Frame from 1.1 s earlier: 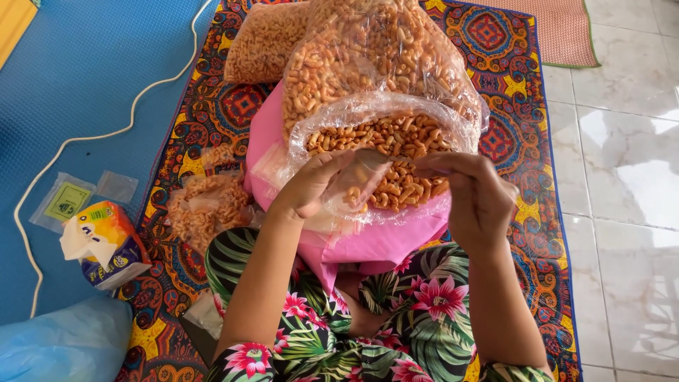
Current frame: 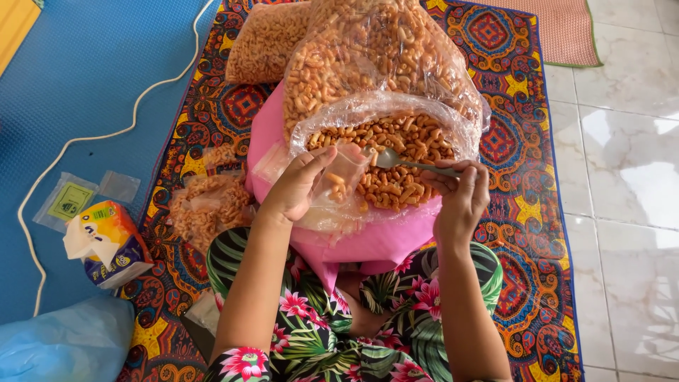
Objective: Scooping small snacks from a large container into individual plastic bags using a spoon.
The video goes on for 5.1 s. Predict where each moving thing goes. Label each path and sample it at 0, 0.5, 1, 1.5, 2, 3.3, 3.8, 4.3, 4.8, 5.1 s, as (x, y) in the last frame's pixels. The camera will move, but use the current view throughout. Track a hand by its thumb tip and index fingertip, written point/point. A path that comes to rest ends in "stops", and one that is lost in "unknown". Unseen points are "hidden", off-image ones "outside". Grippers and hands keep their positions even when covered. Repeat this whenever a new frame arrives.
metal spoon: (422, 166) (427, 143) (445, 158) (420, 157) (437, 139) (438, 173) (420, 165) (461, 148) (432, 145) (435, 147)
small clear plastic bag: (342, 175) (354, 179) (344, 175) (342, 173) (349, 177) (342, 176) (335, 174) (360, 181) stops
left hand: (330, 152)/(339, 160) (346, 151)/(361, 157) (333, 149)/(348, 157) (332, 151)/(343, 156) (347, 150)/(359, 158) (330, 150)/(337, 164) (330, 145)/(335, 163) (354, 158)/(373, 159) (355, 158)/(370, 166) (352, 159)/(373, 159)
right hand: (477, 170)/(458, 167) (512, 136)/(486, 130) (506, 152)/(482, 151) (472, 155)/(454, 154) (520, 139)/(499, 136) (510, 149)/(486, 158) (479, 164)/(456, 162) (544, 139)/(522, 139) (495, 137)/(478, 130) (519, 142)/(497, 134)

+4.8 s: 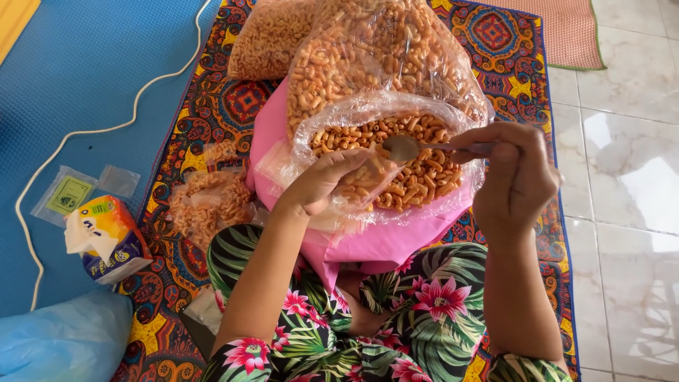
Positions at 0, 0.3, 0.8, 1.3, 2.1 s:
metal spoon: (440, 146) (444, 148) (424, 163) (435, 168) (440, 146)
small clear plastic bag: (367, 178) (365, 178) (361, 183) (346, 169) (353, 176)
left hand: (361, 157)/(375, 166) (358, 158)/(378, 159) (362, 155)/(369, 168) (337, 140)/(345, 159) (344, 154)/(360, 157)
right hand: (505, 140)/(487, 134) (528, 147)/(506, 138) (503, 154)/(473, 151) (489, 169)/(468, 170) (520, 152)/(504, 153)

